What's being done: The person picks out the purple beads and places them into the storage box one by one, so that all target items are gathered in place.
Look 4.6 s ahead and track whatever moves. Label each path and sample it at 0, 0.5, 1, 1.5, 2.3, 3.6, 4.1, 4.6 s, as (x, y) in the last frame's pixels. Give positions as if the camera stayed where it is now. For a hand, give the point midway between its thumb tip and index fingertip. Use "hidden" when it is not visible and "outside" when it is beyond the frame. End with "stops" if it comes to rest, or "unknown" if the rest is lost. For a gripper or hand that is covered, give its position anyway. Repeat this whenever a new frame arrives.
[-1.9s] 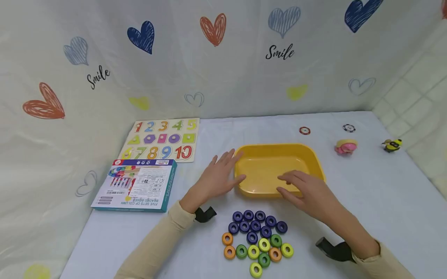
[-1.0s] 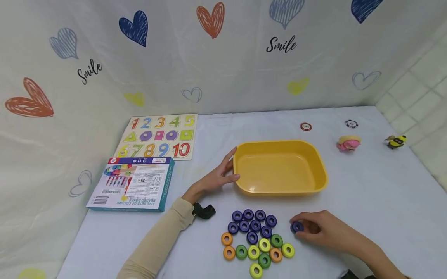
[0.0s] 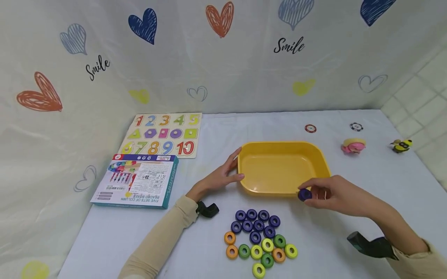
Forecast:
purple ring bead: (305, 195) (264, 161) (248, 160) stops
purple ring bead: (275, 222) (275, 222) (275, 222) (275, 222) (273, 220) (291, 210) (276, 170) (260, 158)
right hand: (310, 199) (269, 164) (252, 161) (257, 157) (275, 217) (295, 213) (281, 173) (263, 160)

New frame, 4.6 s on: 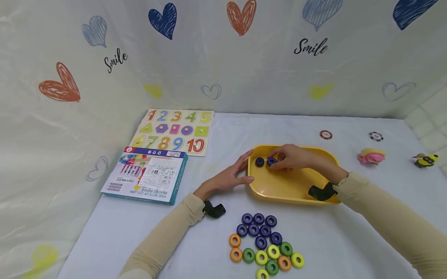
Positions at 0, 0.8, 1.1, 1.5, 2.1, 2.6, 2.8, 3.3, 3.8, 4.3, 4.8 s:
purple ring bead: (271, 221) (271, 221) (271, 221) (271, 221) (272, 221) (278, 223) (283, 225) (292, 219) (290, 177) (283, 161) (283, 163)
right hand: (275, 165) (277, 163) (278, 162) (279, 176) (276, 227) (281, 228) (287, 229) (296, 223) (295, 181) (287, 163) (287, 165)

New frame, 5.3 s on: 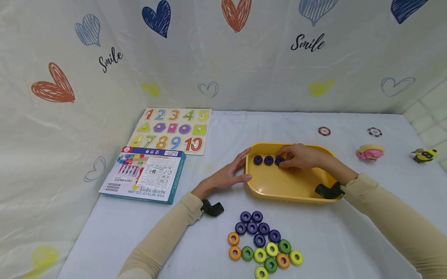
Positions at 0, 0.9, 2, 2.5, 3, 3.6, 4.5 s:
purple ring bead: (275, 236) (275, 236) (281, 226) (298, 234) (302, 237) (302, 204) (290, 155)
right hand: (285, 162) (283, 197) (286, 230) (303, 238) (308, 241) (307, 208) (295, 157)

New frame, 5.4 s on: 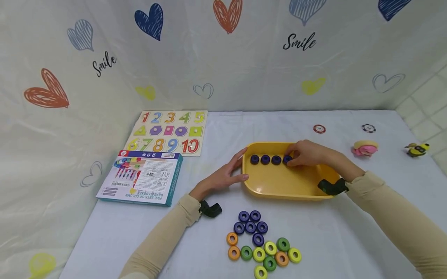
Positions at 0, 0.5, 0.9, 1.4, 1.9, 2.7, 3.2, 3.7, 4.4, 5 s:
purple ring bead: (262, 228) (262, 228) (262, 228) (262, 227) (270, 228) (276, 188) (260, 165) (254, 169) stops
right hand: (293, 162) (296, 160) (284, 182) (267, 231) (274, 233) (281, 193) (265, 169) (259, 172) (264, 170) (257, 220)

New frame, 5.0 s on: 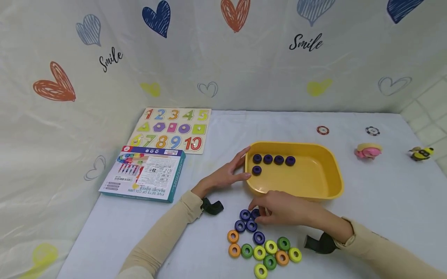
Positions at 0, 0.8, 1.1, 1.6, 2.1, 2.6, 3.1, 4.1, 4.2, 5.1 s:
purple ring bead: (256, 215) (273, 222) (276, 215) (276, 171) (270, 164) (270, 170) stops
purple ring bead: (258, 238) (258, 238) (258, 238) (258, 238) (258, 238) (258, 238) (258, 238) (267, 226) (269, 223) (284, 207)
right hand: (259, 219) (276, 228) (281, 219) (282, 175) (275, 167) (274, 173) (274, 174) (271, 230) (273, 228) (288, 213)

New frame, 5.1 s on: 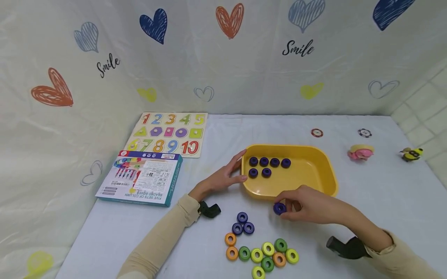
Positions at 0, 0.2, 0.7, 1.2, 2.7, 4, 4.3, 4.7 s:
purple ring bead: (279, 208) (282, 190) (279, 165) (278, 171) (278, 173) hidden hidden hidden
purple ring bead: (249, 228) (249, 228) (249, 228) (249, 228) (248, 229) (265, 182) (257, 177) (254, 180)
right hand: (284, 213) (286, 195) (284, 168) (282, 174) (254, 233) (269, 186) (262, 180) (258, 184)

